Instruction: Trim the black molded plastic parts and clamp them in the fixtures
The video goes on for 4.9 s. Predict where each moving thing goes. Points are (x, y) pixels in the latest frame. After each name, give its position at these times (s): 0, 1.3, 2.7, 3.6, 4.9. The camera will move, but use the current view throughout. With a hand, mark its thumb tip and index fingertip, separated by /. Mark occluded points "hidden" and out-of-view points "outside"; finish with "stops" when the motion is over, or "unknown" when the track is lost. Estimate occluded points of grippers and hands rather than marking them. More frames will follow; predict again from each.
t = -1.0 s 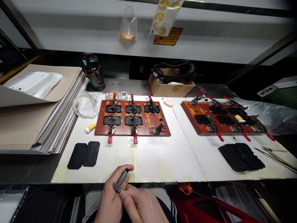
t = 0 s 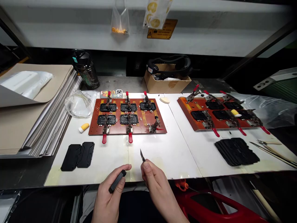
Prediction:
black molded plastic plate: (117, 181) (122, 173) (122, 175) (124, 180) (115, 153)
metal trimming knife: (144, 160) (135, 169) (121, 182) (143, 173) (180, 153)
left hand: (124, 175)/(127, 166) (124, 174)/(127, 164) (123, 180)/(125, 166) (128, 184)/(131, 173) (92, 135)/(93, 134)
right hand: (142, 163)/(144, 176) (136, 171)/(137, 188) (124, 184)/(130, 199) (134, 172)/(133, 172) (167, 136)/(164, 127)

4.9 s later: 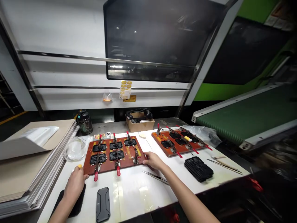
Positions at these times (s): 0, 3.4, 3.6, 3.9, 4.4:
black molded plastic plate: (103, 204) (103, 204) (103, 204) (107, 203) (108, 211)
yellow and white dabber: (80, 167) (103, 196) (120, 197) (124, 181) (110, 196)
left hand: (85, 174)/(85, 174) (99, 195)/(100, 188) unknown
right hand: (145, 163)/(142, 157) (113, 204)/(112, 203) (117, 194)/(117, 197) (124, 178)/(122, 183) (113, 199)/(108, 194)

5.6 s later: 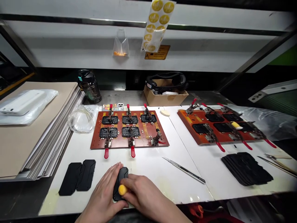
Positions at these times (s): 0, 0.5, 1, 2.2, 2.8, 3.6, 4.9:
black molded plastic plate: (120, 183) (120, 182) (120, 182) (120, 180) (120, 183) (121, 182) (132, 177)
yellow and white dabber: (123, 190) (128, 175) (136, 177) (128, 171) (127, 175) (129, 180) (150, 175)
left hand: (120, 197)/(120, 165) (122, 197)/(120, 165) (121, 195)/(120, 164) (123, 194)/(121, 163) (123, 194)/(121, 164) (121, 194)/(121, 164) (136, 198)/(133, 169)
right hand: (125, 184)/(124, 182) (130, 184)/(127, 179) (133, 178)/(133, 174) (129, 178)/(126, 173) (128, 181)/(126, 178) (130, 190)/(127, 186) (148, 179)/(148, 172)

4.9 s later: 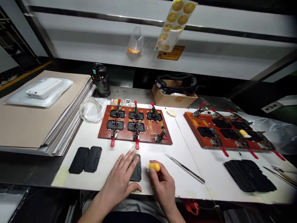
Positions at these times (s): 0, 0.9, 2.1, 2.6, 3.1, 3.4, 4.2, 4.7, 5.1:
black molded plastic plate: (93, 159) (102, 169) (101, 173) (102, 172) (102, 172) (103, 171) (112, 163) stops
black molded plastic plate: (79, 160) (79, 160) (79, 160) (79, 160) (79, 160) (79, 160) (79, 160) (86, 169) (84, 169)
yellow and white dabber: (154, 167) (106, 177) (105, 175) (110, 164) (109, 172) (109, 165) (133, 173) (95, 171) (84, 177)
left hand: (138, 185)/(137, 159) (100, 180)/(106, 157) (102, 183)/(104, 157) (103, 183)/(104, 157) (102, 182)/(104, 156) (103, 182)/(104, 157) (104, 174)/(103, 152) (89, 179)/(85, 157) (79, 179)/(84, 156)
right hand: (151, 171)/(151, 165) (106, 179)/(104, 174) (106, 175)/(106, 174) (112, 171)/(110, 168) (110, 175)/(109, 173) (111, 172)/(110, 170) (131, 177)/(130, 170) (95, 175)/(93, 169) (84, 178)/(86, 175)

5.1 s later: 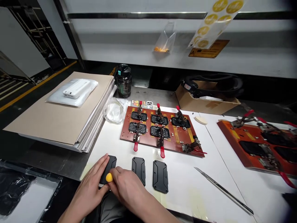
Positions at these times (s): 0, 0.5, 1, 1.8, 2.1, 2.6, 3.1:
yellow and white dabber: (110, 178) (113, 170) (109, 172) (115, 157) (115, 162) (111, 180) (132, 165)
left hand: (104, 179)/(109, 157) (106, 180)/(109, 157) (106, 179)/(109, 157) (108, 180)/(110, 158) (108, 181)/(110, 158) (105, 180)/(110, 159) (110, 182)/(110, 159)
right hand: (110, 179)/(111, 176) (116, 175)/(115, 174) (113, 177)/(113, 174) (116, 162)/(115, 161) (117, 168)/(116, 168) (113, 177)/(114, 175) (131, 171)/(129, 164)

